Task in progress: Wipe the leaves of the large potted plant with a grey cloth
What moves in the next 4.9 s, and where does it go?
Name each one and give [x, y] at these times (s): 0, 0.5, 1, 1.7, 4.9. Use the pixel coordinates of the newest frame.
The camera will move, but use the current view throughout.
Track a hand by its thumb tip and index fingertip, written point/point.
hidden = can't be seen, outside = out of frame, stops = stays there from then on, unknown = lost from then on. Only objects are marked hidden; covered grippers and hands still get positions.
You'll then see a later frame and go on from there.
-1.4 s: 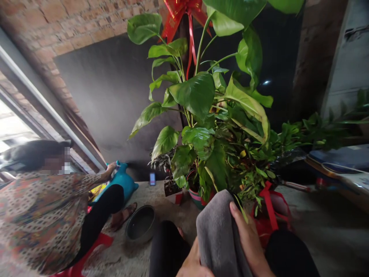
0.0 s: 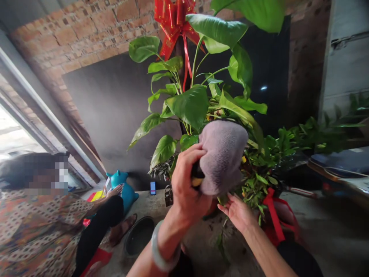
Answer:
grey and yellow cloth: [222, 156] [217, 156] [214, 170] [201, 186] [200, 214]
left hand: [213, 179]/[208, 158] [211, 175]/[202, 156] [202, 184]/[196, 163] [194, 194]/[192, 180] [191, 224]/[197, 209]
right hand: [227, 192]/[221, 193] [230, 194]/[227, 199] [235, 193]/[234, 199] [243, 188]/[247, 188] [210, 195]/[209, 193]

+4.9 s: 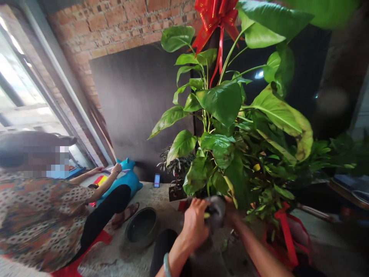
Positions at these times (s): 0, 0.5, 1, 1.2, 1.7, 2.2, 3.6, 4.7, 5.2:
grey and yellow cloth: [213, 215] [194, 182] [199, 189] [206, 215] [218, 249] [207, 243] [186, 197] [196, 219] [197, 221]
left hand: [204, 224]/[211, 209] [187, 193]/[190, 181] [193, 204]/[194, 190] [198, 215]/[200, 202] [218, 243]/[216, 237] [206, 240]/[206, 228] [185, 198]/[182, 189] [190, 219]/[189, 205] [189, 218]/[188, 203]
right hand: [220, 197]/[219, 195] [216, 198]/[216, 198] [219, 199]/[219, 199] [223, 202]/[222, 202] unknown

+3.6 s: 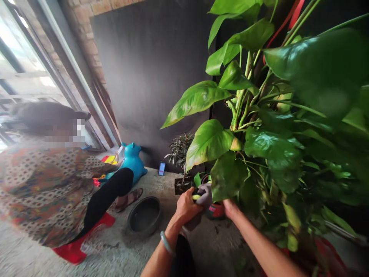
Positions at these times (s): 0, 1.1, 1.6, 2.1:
grey and yellow cloth: [201, 202] [214, 234] [215, 236] [224, 255]
left hand: [200, 204]/[196, 190] [206, 232]/[205, 213] [204, 230]/[202, 210] [211, 263]/[212, 231]

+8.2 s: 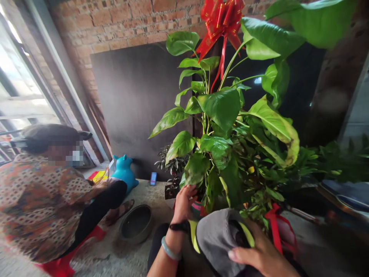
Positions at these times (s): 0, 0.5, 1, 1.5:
grey and yellow cloth: [222, 242] [228, 232] [251, 256] [212, 231]
right hand: [230, 237]/[229, 216] [230, 210]/[228, 197] [251, 236]/[239, 209] [230, 270]/[218, 228]

